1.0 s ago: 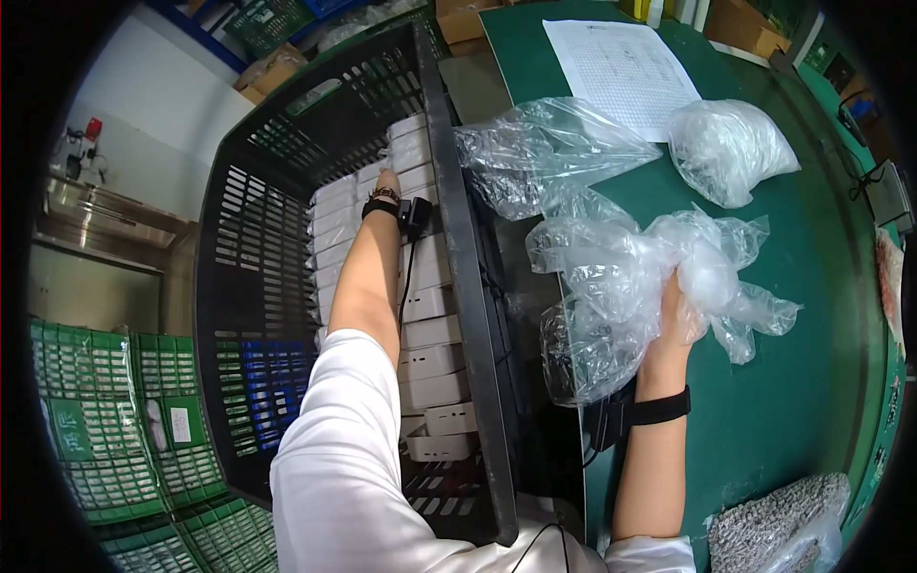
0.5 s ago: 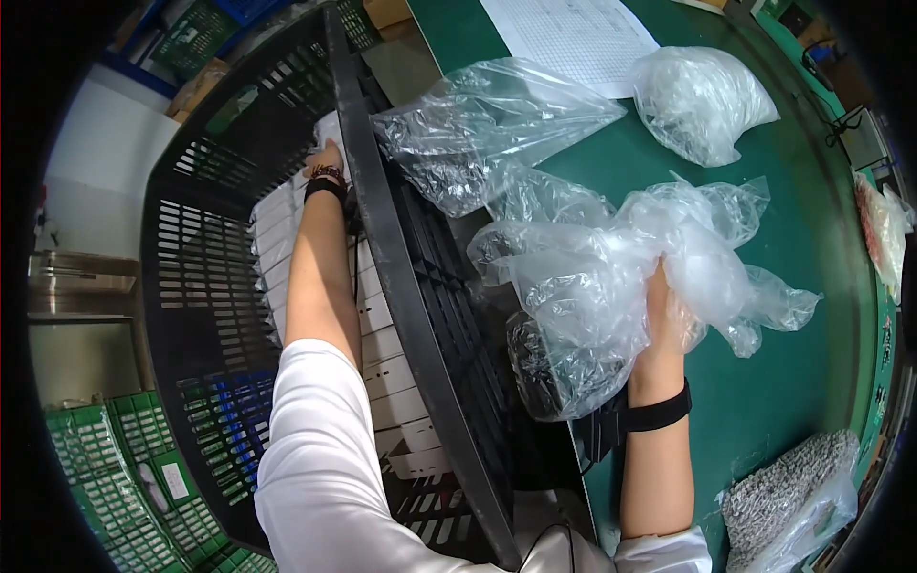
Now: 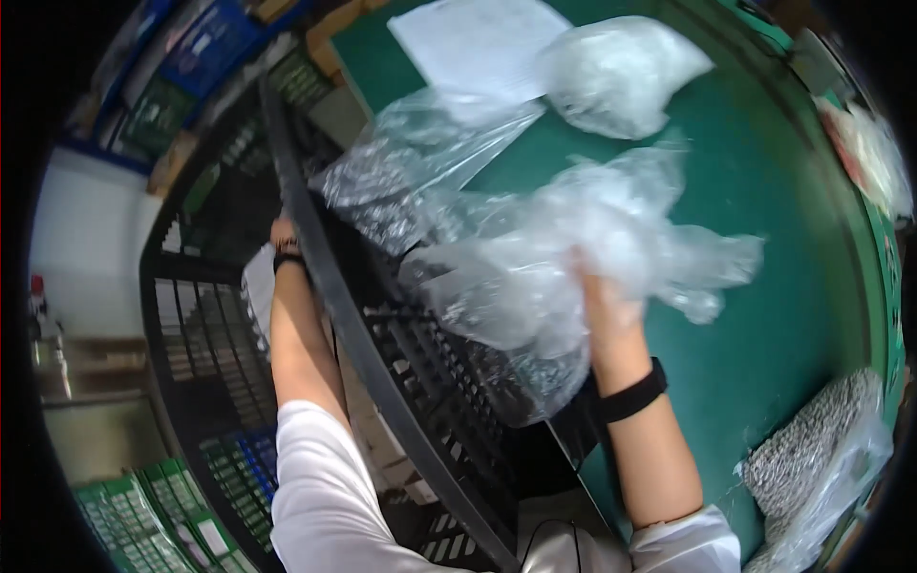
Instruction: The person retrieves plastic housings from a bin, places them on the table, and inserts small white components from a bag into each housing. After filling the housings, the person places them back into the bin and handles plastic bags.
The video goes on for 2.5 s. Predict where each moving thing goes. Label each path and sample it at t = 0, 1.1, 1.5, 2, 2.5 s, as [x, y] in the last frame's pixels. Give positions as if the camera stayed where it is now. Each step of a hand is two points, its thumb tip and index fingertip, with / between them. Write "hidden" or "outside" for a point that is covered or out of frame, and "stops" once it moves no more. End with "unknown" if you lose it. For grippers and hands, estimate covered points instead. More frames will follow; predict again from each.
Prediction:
bunch of clear plastic bags: [573, 258] [598, 313] [605, 250] [630, 267] [658, 297]
left hand: [286, 210]/[287, 216] [672, 166]/[687, 222] [284, 49]/[291, 42] [289, 171]/[287, 178] [285, 182]/[287, 188]
right hand: [567, 253]/[565, 217] [581, 265]/[557, 234] [618, 246]/[581, 230] [669, 264]/[603, 243] [661, 331]/[620, 331]

